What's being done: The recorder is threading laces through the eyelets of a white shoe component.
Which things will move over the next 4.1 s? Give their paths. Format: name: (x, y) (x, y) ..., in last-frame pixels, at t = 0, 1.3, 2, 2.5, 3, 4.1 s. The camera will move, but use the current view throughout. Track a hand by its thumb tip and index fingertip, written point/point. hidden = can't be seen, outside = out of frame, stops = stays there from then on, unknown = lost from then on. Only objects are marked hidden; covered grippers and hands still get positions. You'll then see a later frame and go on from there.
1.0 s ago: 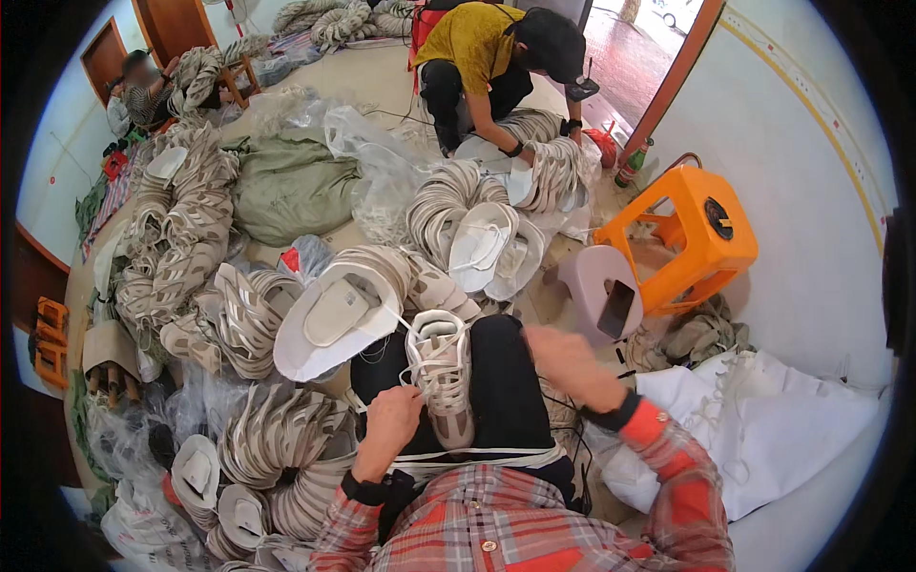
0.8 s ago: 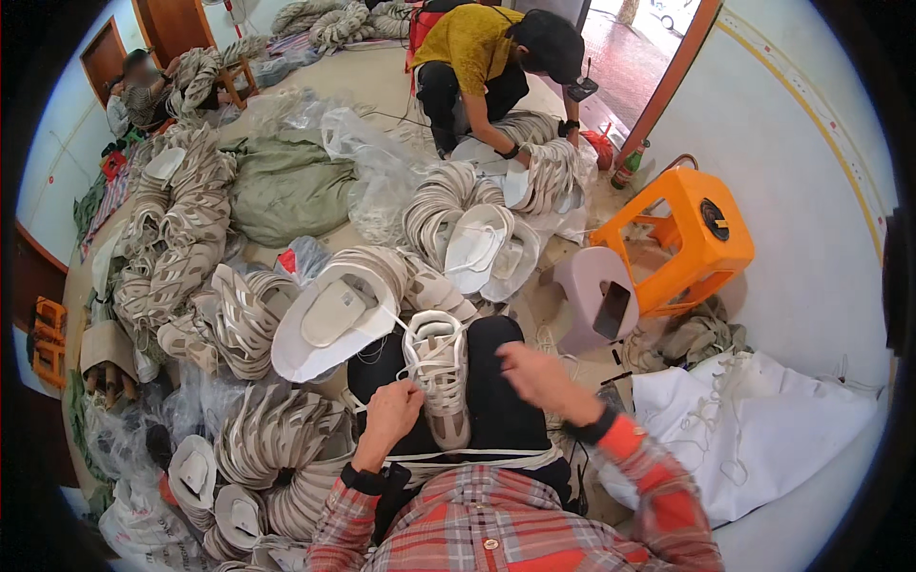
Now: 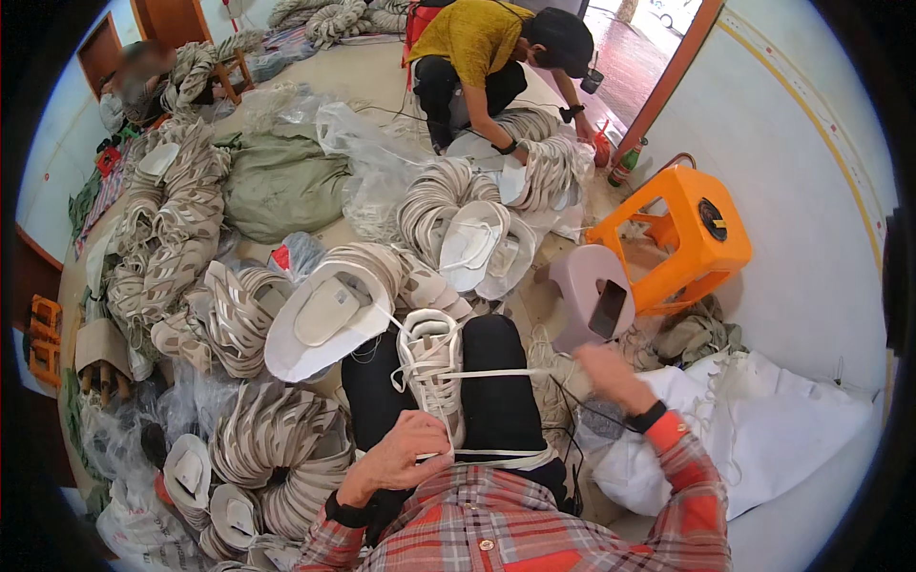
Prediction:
white flat shoelace: (479, 373) (450, 379) (500, 377) (456, 376) (399, 374) (416, 396)
left hand: (445, 459)/(439, 456) (446, 390)/(445, 380) (439, 373)/(444, 374) (431, 367)/(423, 360) (247, 377)/(244, 369) (401, 390)/(402, 382)
right hand: (585, 364)/(581, 355) (490, 372)/(487, 364) (461, 378)/(455, 360) (466, 396)/(470, 391) (487, 406)/(483, 398) (426, 362)/(420, 347)

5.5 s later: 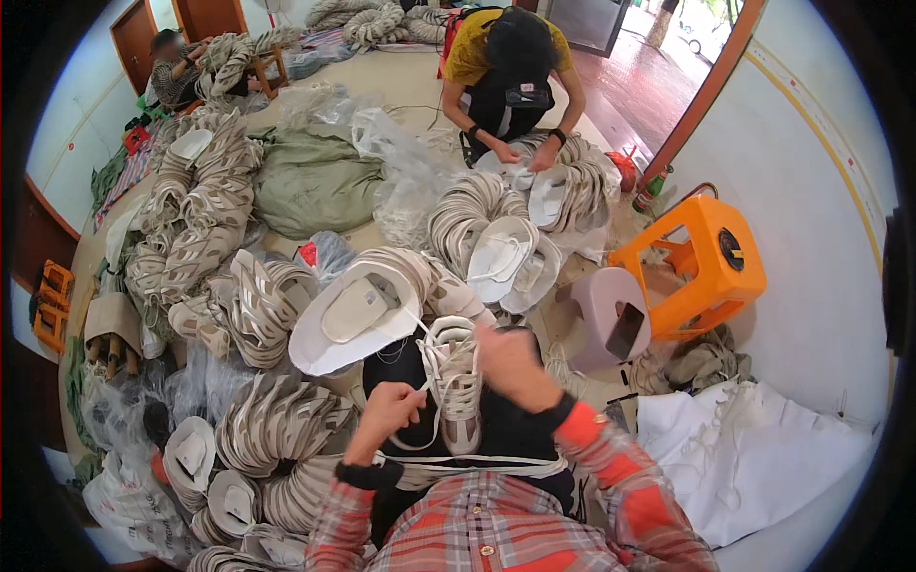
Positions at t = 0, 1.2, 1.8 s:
white flat shoelace: (435, 393) (586, 349) (475, 403)
left hand: (421, 394)/(419, 400) (476, 381)/(482, 368) (456, 369)/(455, 363)
right hand: (487, 346)/(493, 334) (712, 307)/(712, 303) (491, 370)/(491, 368)

